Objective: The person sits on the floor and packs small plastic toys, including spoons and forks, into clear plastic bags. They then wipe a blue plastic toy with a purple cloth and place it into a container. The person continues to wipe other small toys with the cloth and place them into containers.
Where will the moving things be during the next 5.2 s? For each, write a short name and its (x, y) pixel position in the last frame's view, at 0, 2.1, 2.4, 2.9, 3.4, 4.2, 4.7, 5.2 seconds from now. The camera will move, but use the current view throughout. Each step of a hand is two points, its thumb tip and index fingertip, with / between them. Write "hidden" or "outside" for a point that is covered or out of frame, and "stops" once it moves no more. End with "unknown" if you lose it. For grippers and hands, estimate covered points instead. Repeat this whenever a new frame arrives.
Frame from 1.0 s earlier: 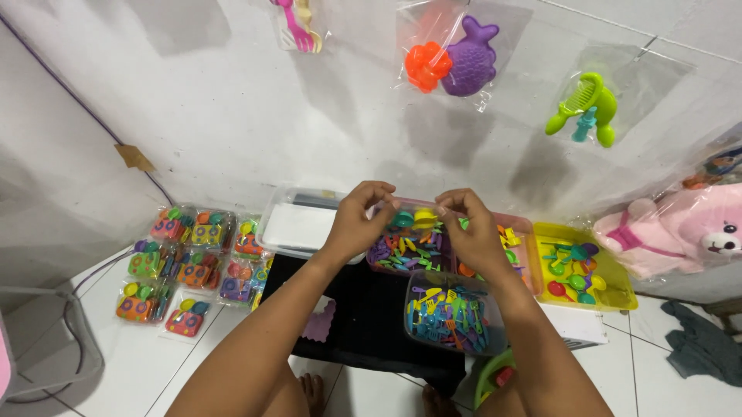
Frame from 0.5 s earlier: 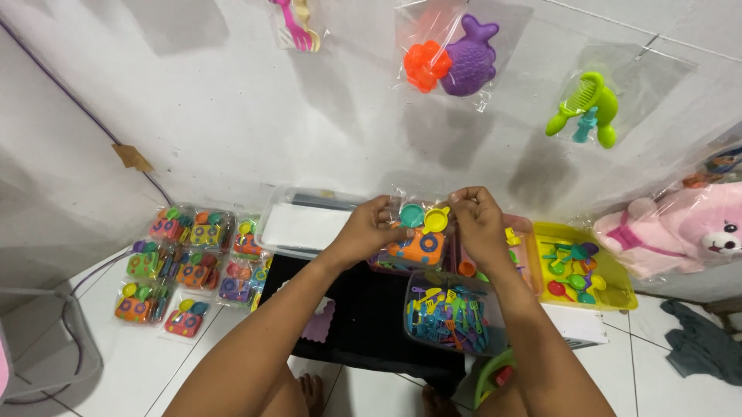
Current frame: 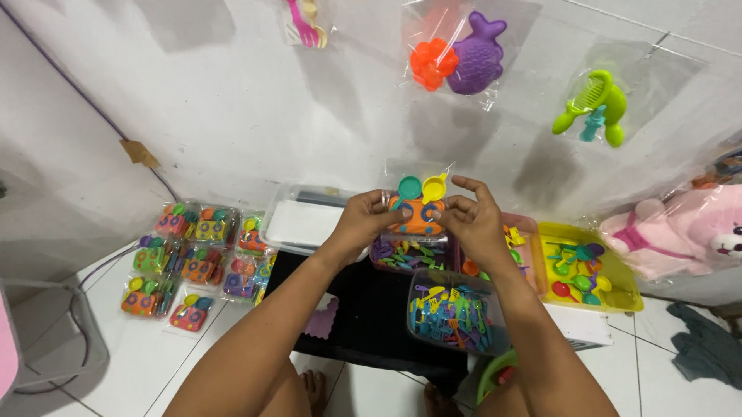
clear bag with orange toy stove and pans: (416, 206) (338, 257) (203, 331) stops
left hand: (409, 216)/(403, 200) (349, 269)/(351, 271) (457, 329)/(466, 310) (431, 337)/(429, 321) (430, 296)/(443, 299) outside/(581, 410) (489, 314)/(508, 305) (485, 305)/(498, 294)
right hand: (433, 215)/(454, 180) (727, 409)/(729, 349) (682, 332)/(686, 335) (697, 324)/(692, 309) (648, 397)/(634, 383) outside outside outside/(564, 412)

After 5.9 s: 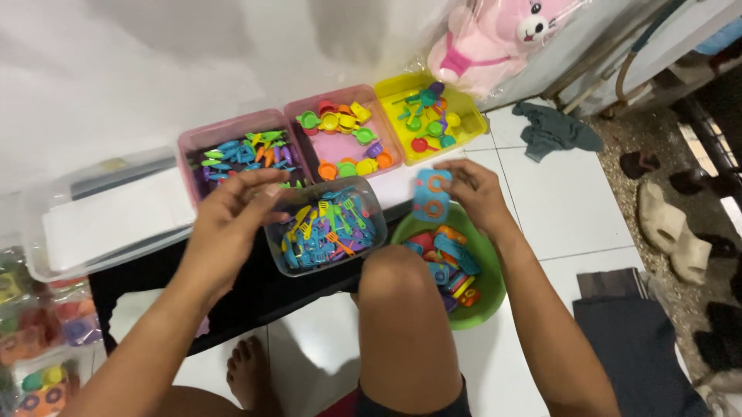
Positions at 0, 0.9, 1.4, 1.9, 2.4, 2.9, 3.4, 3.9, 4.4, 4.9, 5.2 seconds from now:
blue toy stove with orange burners: (431, 195) (76, 162) (64, 178) hidden hidden hidden hidden (169, 197) (152, 188) (173, 193) (127, 172)
purple and grey cloth: (145, 316) (152, 322) (204, 267) (41, 210) (57, 196) (57, 188) (45, 189) (69, 182) (66, 192) (107, 204) (71, 195)
left hand: (273, 192)/(277, 172) (51, 164)/(57, 163) (32, 179)/(36, 156) (89, 179)/(102, 181) (96, 175)/(132, 171) (104, 177)/(141, 151) (94, 166)/(148, 148) (103, 157)/(171, 160) (160, 166)/(182, 173) (112, 155)/(161, 153) (67, 164)/(105, 140)
right hand: (444, 186)/(438, 168) (186, 293)/(169, 285) (220, 205)/(229, 211) (180, 216)/(156, 210) (167, 227)/(102, 195) (184, 206)/(113, 179) (181, 213)/(116, 184) (193, 176)/(141, 152) (196, 174)/(146, 143) (189, 162)/(160, 130) (179, 174)/(142, 140)

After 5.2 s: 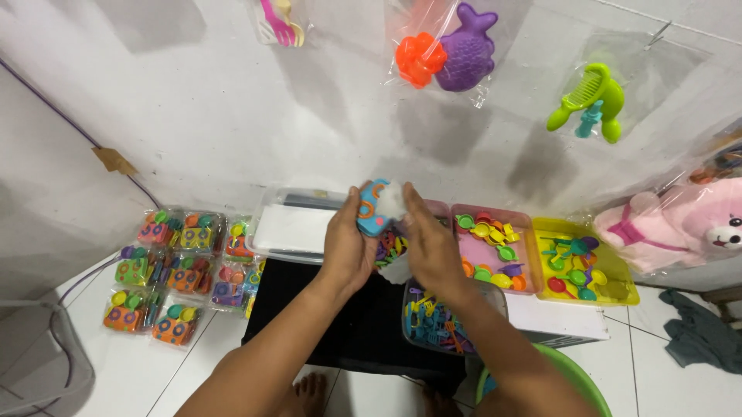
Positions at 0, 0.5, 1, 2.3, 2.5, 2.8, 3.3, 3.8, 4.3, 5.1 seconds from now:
blue toy stove with orange burners: (374, 207) (385, 208) (375, 208) (352, 196) (350, 199) (368, 204) (377, 215) (388, 221) (388, 208) (370, 204)
purple and grey cloth: (397, 222) (412, 231) (400, 232) (371, 219) (377, 217) (389, 235) (405, 232) (410, 231) (403, 229) (386, 230)
left hand: (353, 191)/(369, 181) (373, 201)/(376, 183) (366, 206)/(365, 183) (359, 205)/(345, 192) (354, 205)/(333, 186) (368, 209)/(355, 173) (367, 198)/(373, 182) (383, 206)/(392, 190) (388, 208)/(388, 187) (345, 192)/(371, 199)
right hand: (406, 222)/(396, 192) (437, 203)/(417, 209) (419, 214)/(404, 218) (381, 242)/(366, 226) (385, 240)/(368, 224) (403, 233)/(392, 221) (425, 215)/(408, 215) (428, 212)/(413, 214) (423, 219)/(405, 221) (390, 239)/(375, 233)

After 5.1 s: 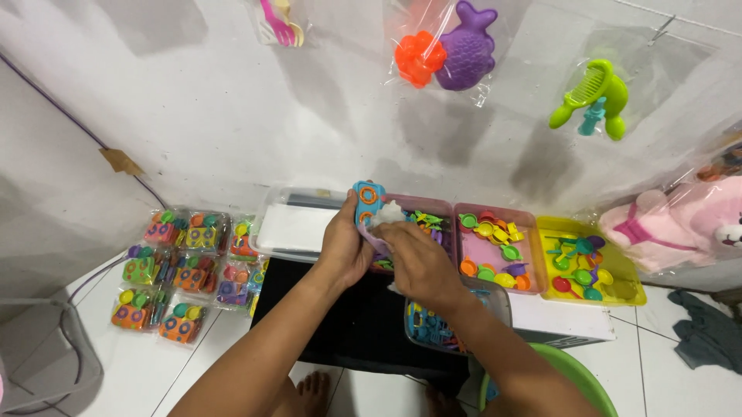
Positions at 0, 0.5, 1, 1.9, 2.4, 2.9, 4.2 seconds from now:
blue toy stove with orange burners: (370, 205) (376, 217) (382, 233) (359, 224) (361, 317) (367, 314) (367, 314)
purple and grey cloth: (385, 231) (383, 245) (394, 218) (426, 251) (469, 238) (453, 236) (415, 245)
left hand: (345, 193)/(372, 200) (357, 197)/(380, 210) (377, 207)/(389, 216) (360, 209)/(362, 213) (370, 312)/(374, 306) (399, 262)/(403, 266) (384, 208)/(403, 211)
right hand: (389, 240)/(374, 234) (395, 237)/(382, 226) (411, 224)/(402, 213) (456, 210)/(451, 215) (503, 200)/(502, 209) (478, 205)/(475, 194) (575, 273)/(575, 254)

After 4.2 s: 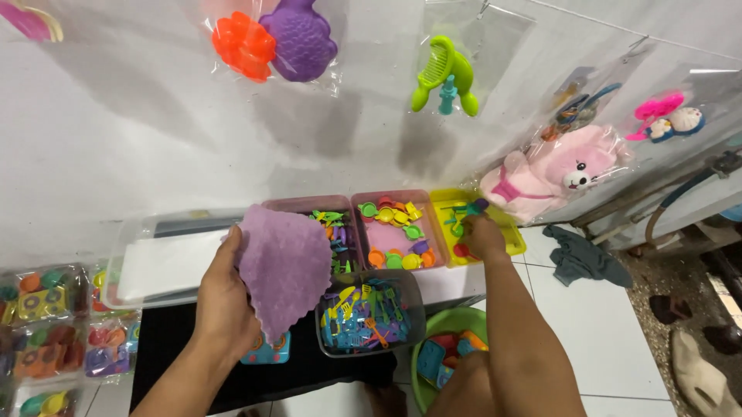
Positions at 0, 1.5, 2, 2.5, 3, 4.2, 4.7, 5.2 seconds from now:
purple and grey cloth: (283, 266) (284, 258) (295, 253) (294, 265) (277, 274) (286, 282) (302, 271) (297, 266)
small yellow toy pan: hidden hidden (354, 217) (315, 231) (306, 234) (293, 248) (294, 246) (287, 239)
left hand: (231, 236)/(264, 231) (243, 221)/(260, 224) (255, 216)/(276, 221) (283, 258)/(287, 254) (282, 252)/(286, 254) (291, 253)/(289, 251) (295, 250)/(303, 243) (289, 246)/(289, 236)
right hand: (467, 242)/(464, 224) (451, 209)/(463, 208) (349, 233)/(353, 200) (311, 250)/(307, 216) (309, 255)/(304, 218) (299, 269)/(284, 229) (299, 263)/(284, 239) (294, 250)/(283, 229)

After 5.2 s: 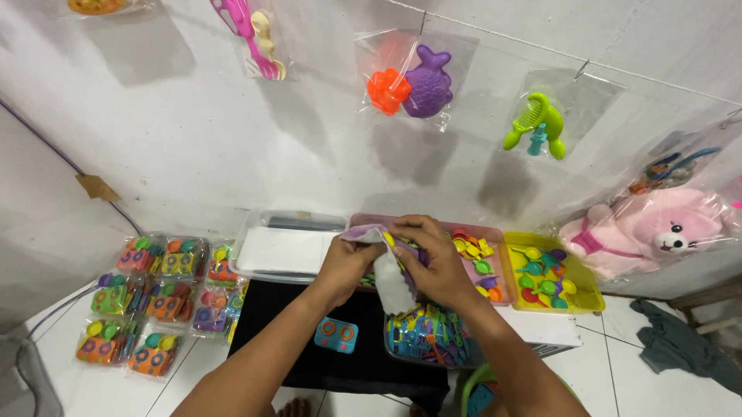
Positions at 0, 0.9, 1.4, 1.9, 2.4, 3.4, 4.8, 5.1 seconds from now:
purple and grey cloth: (388, 266) (386, 253) (374, 228) (367, 231) (376, 225) (374, 237) (340, 237) (333, 235)
small yellow toy pan: (390, 240) (403, 245) (394, 227) (370, 219) (385, 217) hidden (432, 225) (371, 290)
left hand: (386, 248)/(386, 241) (383, 262)/(391, 248) (377, 229)/(378, 224) (370, 226)/(367, 210) (388, 236)/(382, 215) (385, 243)/(381, 226) (347, 228)/(347, 219) (300, 212)/(318, 204)
right hand: (394, 250)/(388, 231) (407, 246)/(407, 255) (406, 230)/(402, 239) (376, 248)/(377, 266) (374, 252)/(378, 275) (392, 263)/(401, 279) (434, 224)/(439, 222) (377, 282)/(376, 275)

